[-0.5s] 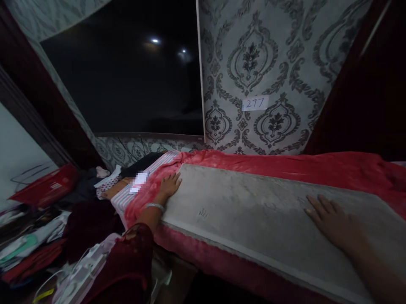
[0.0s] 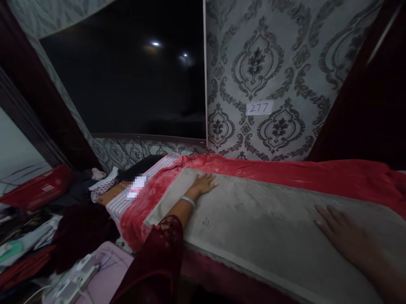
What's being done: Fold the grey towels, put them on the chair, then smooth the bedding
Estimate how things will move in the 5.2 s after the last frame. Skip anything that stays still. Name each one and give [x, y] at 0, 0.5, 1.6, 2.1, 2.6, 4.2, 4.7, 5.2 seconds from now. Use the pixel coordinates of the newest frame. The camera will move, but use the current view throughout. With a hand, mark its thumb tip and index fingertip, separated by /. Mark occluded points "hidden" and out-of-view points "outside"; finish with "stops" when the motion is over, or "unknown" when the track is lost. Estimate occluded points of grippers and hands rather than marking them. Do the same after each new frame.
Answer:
grey towel: [263, 226] [263, 226] [263, 226] [263, 226] [253, 236] [230, 255] [203, 244] [193, 220]
left hand: [217, 183]/[215, 176] [188, 174]/[184, 171] unknown

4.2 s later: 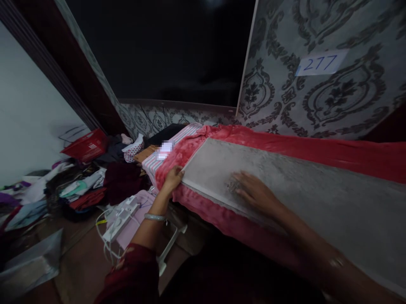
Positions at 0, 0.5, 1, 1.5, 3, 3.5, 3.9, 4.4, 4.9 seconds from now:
grey towel: [289, 198] [275, 195] [264, 183] [258, 174] [286, 184] [308, 197] [293, 194] [286, 187] [276, 182]
left hand: [183, 172]/[184, 171] [184, 173]/[185, 171] [185, 173]/[183, 170] [183, 172]/[182, 170] [185, 172]/[182, 168] [185, 172]/[183, 167] [245, 205]/[248, 201] [238, 200]/[244, 201] [259, 205]/[269, 205]
right hand: [236, 190]/[229, 176] [204, 201]/[195, 191] [193, 199]/[185, 187] [195, 185]/[189, 172] [227, 180]/[223, 167] [268, 226]/[256, 203] [301, 238]/[289, 221] [305, 232]/[290, 226] [386, 264]/[366, 241]

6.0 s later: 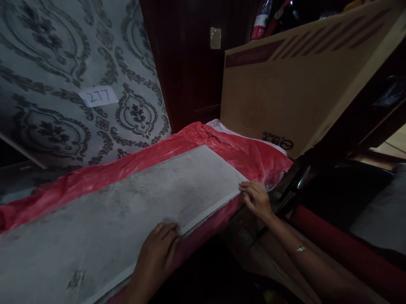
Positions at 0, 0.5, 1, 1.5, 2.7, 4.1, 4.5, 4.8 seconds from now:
grey towel: [130, 218] [123, 220] [117, 223] [143, 223] [137, 229] [148, 223] [151, 223] [147, 224]
left hand: [175, 235]/[181, 235] [196, 207]/[195, 189] [194, 209]/[197, 196] [160, 184]/[160, 174] [137, 189]/[144, 181] [86, 220]/[94, 209] [64, 231]/[72, 218] [38, 251]/[46, 235]
right hand: [243, 191]/[236, 190] [203, 192]/[199, 180] [192, 171]/[189, 163] [169, 181]/[164, 173] [151, 241]/[135, 229] [90, 293]/[73, 276] [72, 258]/[67, 244] outside/[32, 297]

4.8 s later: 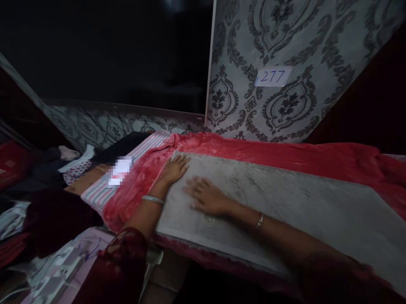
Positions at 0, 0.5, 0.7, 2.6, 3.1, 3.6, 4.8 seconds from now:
grey towel: [261, 213] [253, 211] [247, 204] [268, 214] [265, 215] [317, 233] [303, 219]
left hand: [187, 166]/[189, 159] [182, 164]/[187, 158] [183, 161]/[186, 156] [161, 187]/[153, 190] [163, 188]/[162, 182] [246, 166]/[249, 160] [233, 183]/[232, 174]
right hand: [190, 210]/[183, 191] [175, 209]/[172, 188] [180, 220]/[172, 202] unknown

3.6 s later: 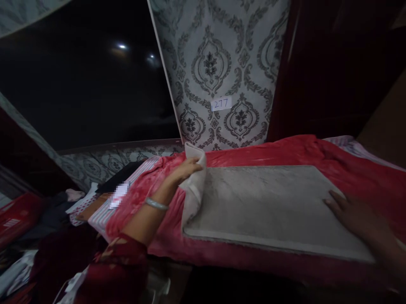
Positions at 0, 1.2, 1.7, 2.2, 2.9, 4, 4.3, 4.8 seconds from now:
grey towel: [255, 205] [262, 202] stops
left hand: [202, 169]/[207, 165] [205, 186]/[205, 179] unknown
right hand: [327, 198]/[328, 191] [246, 188]/[242, 175] [258, 189]/[254, 178] [259, 190]/[256, 179] [264, 202]/[264, 189] [247, 171]/[245, 164] [229, 174]/[225, 166] [211, 172]/[210, 166]

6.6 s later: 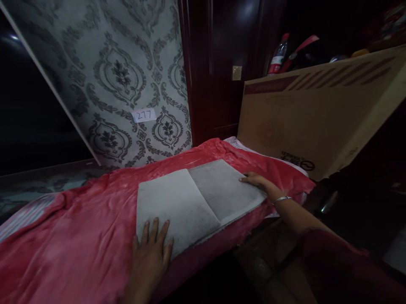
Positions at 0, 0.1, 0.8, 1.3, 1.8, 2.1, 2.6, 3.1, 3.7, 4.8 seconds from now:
grey towel: [198, 199] [198, 200] [176, 208] [174, 208] [173, 214] [175, 211] [173, 210] [176, 212] [178, 209] [175, 210]
left hand: [165, 240]/[167, 222] [166, 240]/[167, 222] [167, 243]/[168, 224] [167, 243]/[167, 227] [156, 223]/[155, 216] [161, 225]/[163, 211] [156, 211]/[161, 205] [180, 191]/[178, 180] [171, 185]/[166, 179] [180, 247]/[177, 220]
right hand: [240, 180]/[239, 176] [240, 181]/[238, 177] [171, 214]/[162, 201] [162, 216]/[153, 209] [176, 208]/[169, 204] [185, 210]/[177, 207] [177, 222]/[169, 210] [172, 242]/[159, 228] [174, 241]/[162, 228] [185, 216]/[177, 213]

